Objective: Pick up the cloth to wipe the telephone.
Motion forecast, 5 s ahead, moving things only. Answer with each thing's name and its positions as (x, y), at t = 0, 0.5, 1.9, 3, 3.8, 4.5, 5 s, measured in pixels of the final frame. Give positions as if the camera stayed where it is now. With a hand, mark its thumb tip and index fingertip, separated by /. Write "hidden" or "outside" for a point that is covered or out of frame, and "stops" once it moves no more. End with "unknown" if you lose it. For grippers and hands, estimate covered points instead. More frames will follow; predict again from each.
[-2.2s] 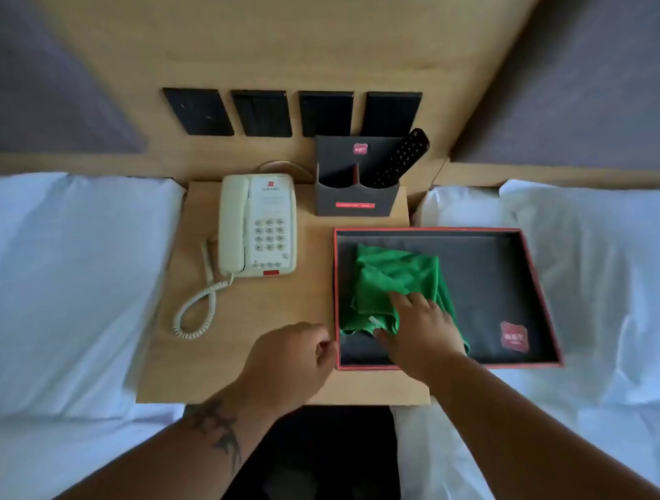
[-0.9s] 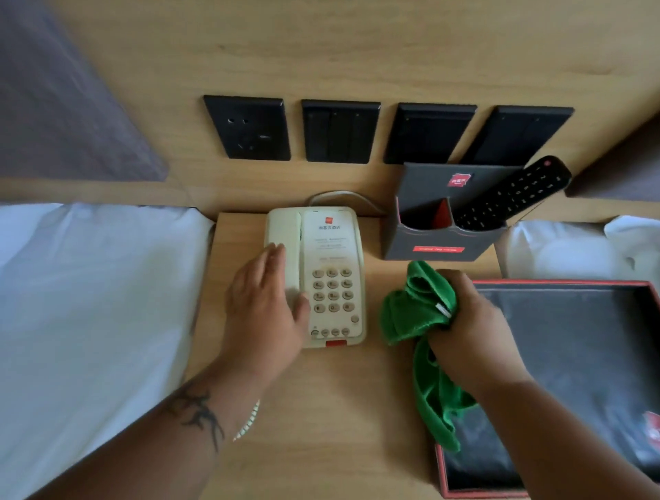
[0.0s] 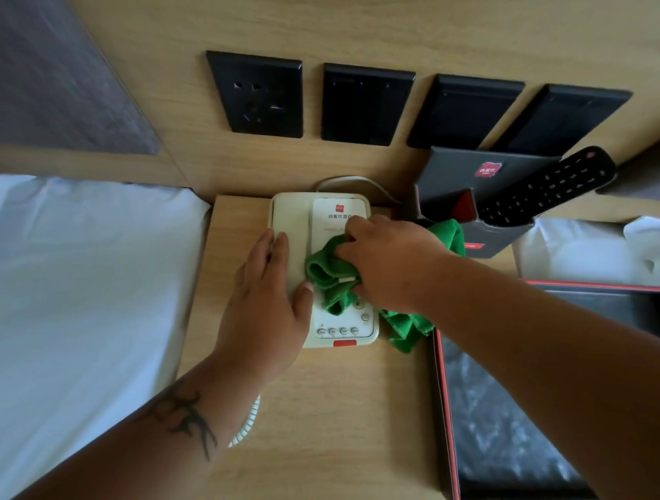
green cloth: (345, 276) (331, 274) (381, 345) (353, 315) (351, 316) (354, 311) (362, 283)
right hand: (348, 279)/(340, 258) (344, 264)/(326, 246) (376, 311)/(361, 294) (359, 281)/(341, 261) (354, 290)/(347, 262) (340, 295)/(352, 267) (356, 220)/(351, 210)

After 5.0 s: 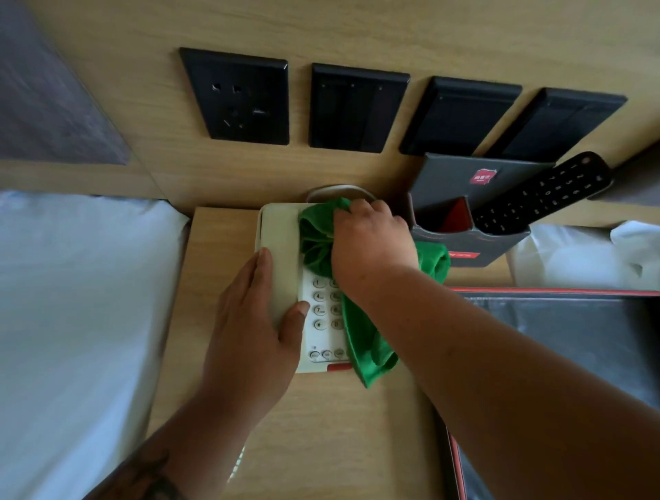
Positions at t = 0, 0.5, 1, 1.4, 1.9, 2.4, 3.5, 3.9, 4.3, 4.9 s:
green cloth: (356, 299) (340, 277) (360, 310) (366, 381) (393, 403) (344, 397) (363, 418) (353, 322) (345, 300) (342, 281)
left hand: (303, 304)/(263, 243) (302, 306)/(262, 248) (303, 302)/(263, 242) (303, 302)/(261, 244) (303, 300)/(261, 244) (301, 300)/(261, 245) (312, 322)/(256, 252) (306, 369)/(263, 285) (304, 369)/(261, 286) (304, 373)/(244, 294)
right hand: (348, 231)/(342, 220) (320, 301)/(332, 276) (335, 247)/(322, 222) (343, 315)/(325, 290) (389, 342)/(377, 316) (346, 363)/(327, 347) (368, 374)/(352, 347) (348, 252)/(320, 205) (277, 226)/(269, 197) (300, 335)/(266, 306)

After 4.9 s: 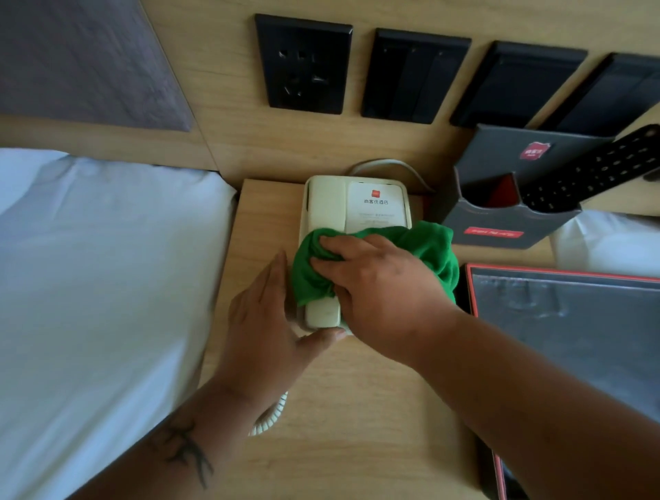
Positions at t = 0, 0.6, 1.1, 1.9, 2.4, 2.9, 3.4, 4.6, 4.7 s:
green cloth: (387, 247) (408, 298) (388, 338) (419, 366) (403, 315) (396, 315) (408, 334) (422, 427) (429, 432)
cream telephone handset: (325, 227) (325, 227) (325, 227) (329, 241) (297, 227) (289, 236) (291, 237) (301, 251) (301, 250)
left hand: (348, 331)/(291, 258) (336, 358)/(315, 258) (341, 357)/(319, 265) (360, 263)/(312, 198) (319, 249)/(261, 195) (312, 248)/(254, 200) (310, 257)/(256, 205) (308, 264)/(268, 212) (309, 262)/(268, 210)
right hand: (344, 297)/(313, 267) (380, 365)/(335, 344) (349, 290)/(330, 261) (393, 295)/(400, 241) (366, 180)/(370, 180) (345, 212)/(346, 202) (342, 264)/(310, 245) (353, 342)/(334, 327) (364, 345)/(338, 331)

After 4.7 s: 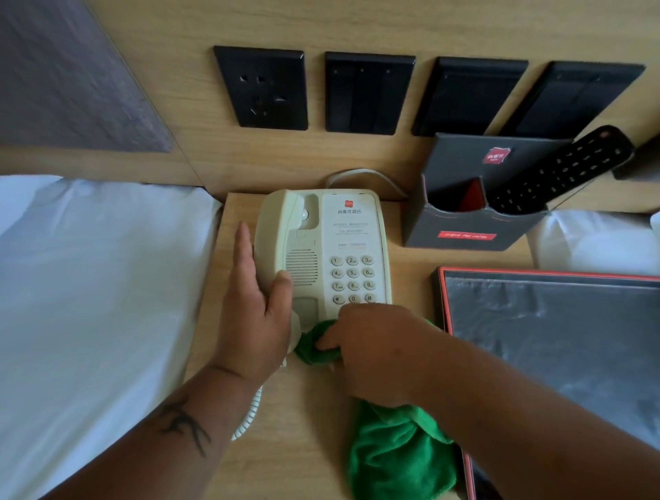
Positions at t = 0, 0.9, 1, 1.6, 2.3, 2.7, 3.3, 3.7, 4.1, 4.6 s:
green cloth: (395, 433) (395, 370) (396, 374) (389, 355) (394, 351) (381, 433) (377, 398) (381, 387) (385, 366) (385, 368)
cream telephone handset: (272, 260) (301, 254) stops
left hand: (280, 271)/(240, 223) (321, 264)/(282, 220) (322, 263)/(282, 218) (319, 275)/(288, 230) stops
right hand: (333, 349)/(311, 336) (380, 273)/(396, 221) (398, 281)/(393, 244) (369, 245)/(362, 226) (387, 249)/(369, 222) (384, 320)/(376, 276) (350, 270)/(341, 257) (362, 260)/(354, 248) (378, 248)/(371, 237) (367, 256)/(358, 245)

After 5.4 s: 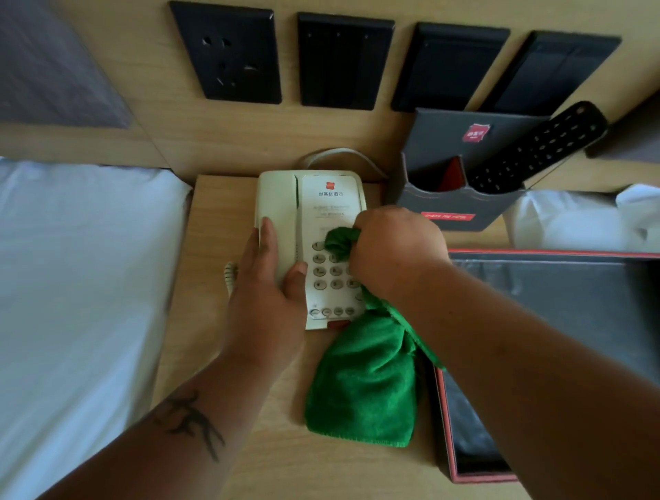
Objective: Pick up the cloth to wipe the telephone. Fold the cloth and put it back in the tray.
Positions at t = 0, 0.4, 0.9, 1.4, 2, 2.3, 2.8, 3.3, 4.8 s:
green cloth: (369, 353) (365, 349) (376, 371) (376, 407) (375, 422) (375, 430) (378, 426) (385, 424) hidden
right hand: (362, 240)/(359, 234) (352, 214)/(343, 193) (336, 243)/(321, 227) (356, 296)/(340, 276) (316, 301)/(308, 291) (320, 301)/(310, 295) (350, 317)/(335, 301) (383, 302)/(378, 289) unknown

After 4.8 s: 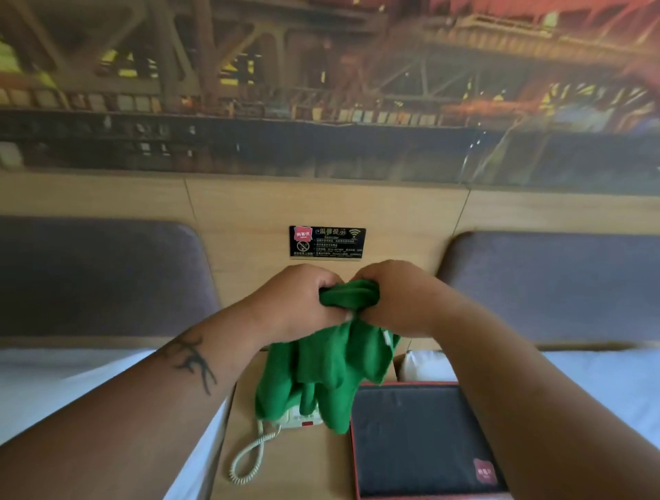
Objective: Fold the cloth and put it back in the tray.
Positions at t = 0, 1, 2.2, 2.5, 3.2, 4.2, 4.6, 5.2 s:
green cloth: (325, 356) (385, 328) (327, 345) (340, 330) (348, 306) (358, 291) (347, 262) (363, 278)
left hand: (348, 314)/(341, 310) (397, 296)/(391, 273) (325, 255)/(315, 275) (358, 268)/(369, 274) (361, 257)/(380, 245) (323, 223)/(336, 263) (328, 245)/(319, 237) (346, 268)/(342, 260)
right hand: (364, 310)/(349, 300) (368, 273)/(373, 240) (380, 296)/(379, 316) (371, 262)/(357, 280) (406, 269)/(355, 334) (365, 258)/(350, 253) (363, 239)/(374, 238) (382, 232)/(394, 253)

